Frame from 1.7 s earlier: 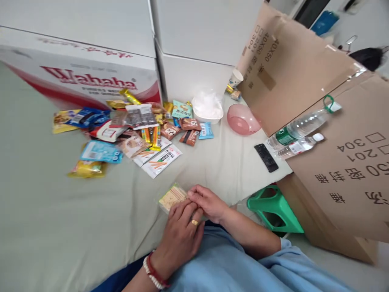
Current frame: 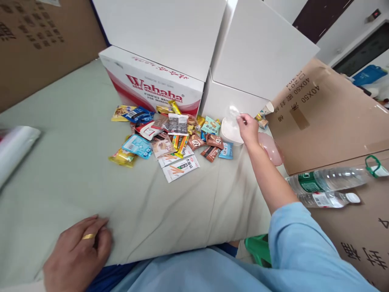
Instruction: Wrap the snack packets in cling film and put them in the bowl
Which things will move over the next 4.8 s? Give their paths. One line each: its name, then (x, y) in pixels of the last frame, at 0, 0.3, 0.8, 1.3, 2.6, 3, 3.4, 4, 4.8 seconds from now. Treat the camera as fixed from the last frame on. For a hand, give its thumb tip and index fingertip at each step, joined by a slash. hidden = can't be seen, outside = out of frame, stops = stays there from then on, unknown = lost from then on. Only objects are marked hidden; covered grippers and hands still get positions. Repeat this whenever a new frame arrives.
clear cling film sheet: (235, 114) (200, 170) (155, 212) (149, 217) (152, 229) (140, 214) (160, 224) (175, 219) (170, 224)
right hand: (235, 117)/(234, 121) (211, 169)/(212, 172) (163, 221)/(170, 206) (180, 207)/(185, 202) (192, 246)/(178, 253) (156, 231)/(155, 217) (193, 199)/(195, 200) (203, 201)/(204, 201) (211, 194)/(214, 191)

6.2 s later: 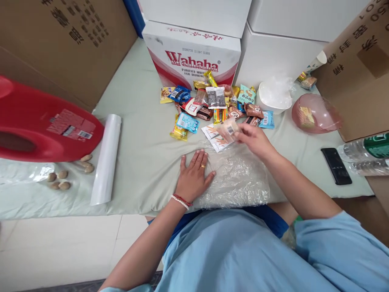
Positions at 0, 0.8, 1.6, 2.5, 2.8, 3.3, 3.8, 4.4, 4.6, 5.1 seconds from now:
beige and brown snack packet: (229, 131) (230, 170) (242, 155) (228, 168) (234, 168) (231, 166) (231, 166) hidden hidden hidden
light blue snack packet: (187, 123) (187, 123) (187, 123) (187, 123) (187, 123) (187, 123) (217, 132) (230, 165) (229, 166) (227, 171)
left hand: (213, 172)/(209, 154) (206, 170)/(203, 154) (210, 175)/(203, 154) stops
right hand: (233, 132)/(228, 129) (231, 174)/(225, 163) (242, 161)/(243, 157) (233, 176)/(226, 164) (235, 178)/(232, 166) (206, 143)/(203, 136) (223, 136)/(215, 131) (232, 173)/(226, 158) (231, 176)/(225, 162) (228, 180)/(224, 164)

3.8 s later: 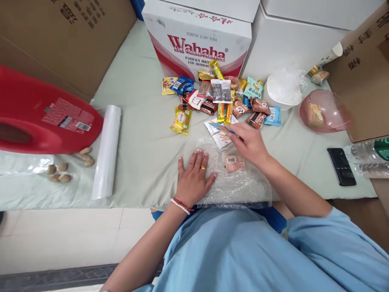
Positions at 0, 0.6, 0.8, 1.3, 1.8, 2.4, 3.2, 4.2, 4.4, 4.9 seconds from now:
clear cling film sheet: (232, 175) (232, 175) (232, 175) (232, 175) (233, 173) (232, 166) (232, 159) (227, 170) (230, 167) (241, 164)
light blue snack packet: (222, 128) (234, 163) (233, 163) (230, 168) (235, 168) (235, 168) (236, 165) (231, 168) (230, 168) (237, 164)
left hand: (214, 173)/(209, 153) (214, 172)/(208, 154) (214, 172)/(208, 154) (214, 172)/(208, 154) (209, 204)/(216, 188) (204, 167)/(201, 168) (235, 170)/(234, 164) unknown
right hand: (228, 133)/(220, 127) (236, 171)/(230, 155) (235, 173)/(229, 159) (231, 178)/(227, 161) (253, 207)/(249, 184) (265, 169)/(260, 171) (235, 143)/(235, 131) (239, 179)/(227, 177) (236, 183)/(227, 178) (242, 187)/(233, 179)

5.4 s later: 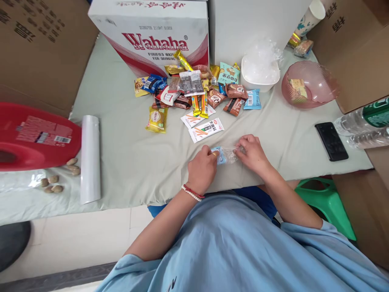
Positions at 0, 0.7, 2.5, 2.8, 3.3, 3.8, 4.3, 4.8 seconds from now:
clear cling film sheet: (224, 155) (207, 160) (310, 89) stops
light blue snack packet: (218, 156) (207, 159) (310, 89) stops
clear cling film sheet: hidden hidden hidden hidden (219, 137) (203, 161) (194, 167) (196, 172)
crumpled cling film piece: hidden hidden hidden hidden (228, 126) (230, 135) (263, 61) (263, 54)
left hand: (214, 157)/(217, 157) (208, 163)/(205, 159) (173, 180)/(174, 173) (173, 179)/(174, 174) (192, 161)/(197, 156) (195, 156)/(191, 158) (189, 171)/(182, 167) (185, 170)/(185, 173)
right hand: (235, 150)/(235, 149) (213, 163)/(209, 166) (293, 56)/(291, 63) (260, 69)/(257, 68) (229, 139)/(233, 141) (229, 151)/(230, 153) (256, 79)/(259, 74) (254, 73)/(260, 61)

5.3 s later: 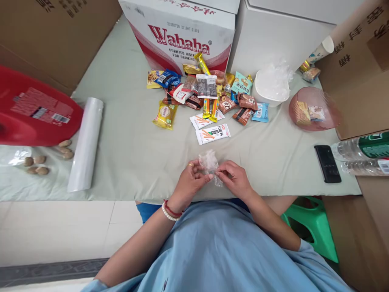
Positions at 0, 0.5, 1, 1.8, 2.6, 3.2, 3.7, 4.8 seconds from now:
clear cling film sheet: (210, 164) (215, 169) (205, 165) (213, 169) (210, 164) (201, 167) (211, 169) (211, 173)
left hand: (213, 172)/(204, 164) (205, 170)/(200, 172) (193, 162)/(192, 169) (185, 155)/(181, 160) (220, 173)/(213, 173) (171, 173)/(167, 176) (203, 163)/(203, 153) (200, 158)/(198, 140)
right hand: (215, 172)/(215, 175) (234, 158)/(233, 158) (237, 163)/(236, 164) (247, 179)/(243, 180) (221, 195)/(212, 195) (233, 155)/(234, 158) (232, 156)/(234, 159) (243, 74)/(244, 74)

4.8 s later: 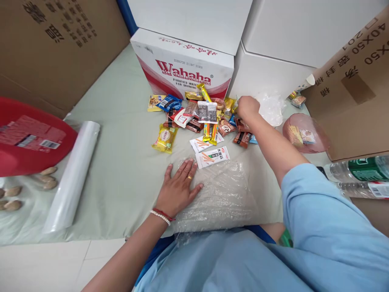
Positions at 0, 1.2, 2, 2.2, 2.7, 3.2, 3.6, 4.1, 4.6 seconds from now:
red and white snack packet: (181, 118) (181, 118) (184, 120) (223, 134) (243, 160) stops
red-edged brown snack packet: (191, 108) (191, 108) (191, 108) (191, 108) (191, 108) (189, 123) (210, 190) (214, 196) (215, 196)
left hand: (201, 184)/(199, 164) (192, 183)/(193, 165) stops
right hand: (241, 102)/(241, 102) (211, 212)/(205, 192) (195, 123)/(190, 121) (229, 136)/(228, 138) (251, 158)/(241, 155) (191, 122)/(189, 120) (229, 187)/(214, 182) (213, 199)/(209, 188) (212, 203)/(210, 191)

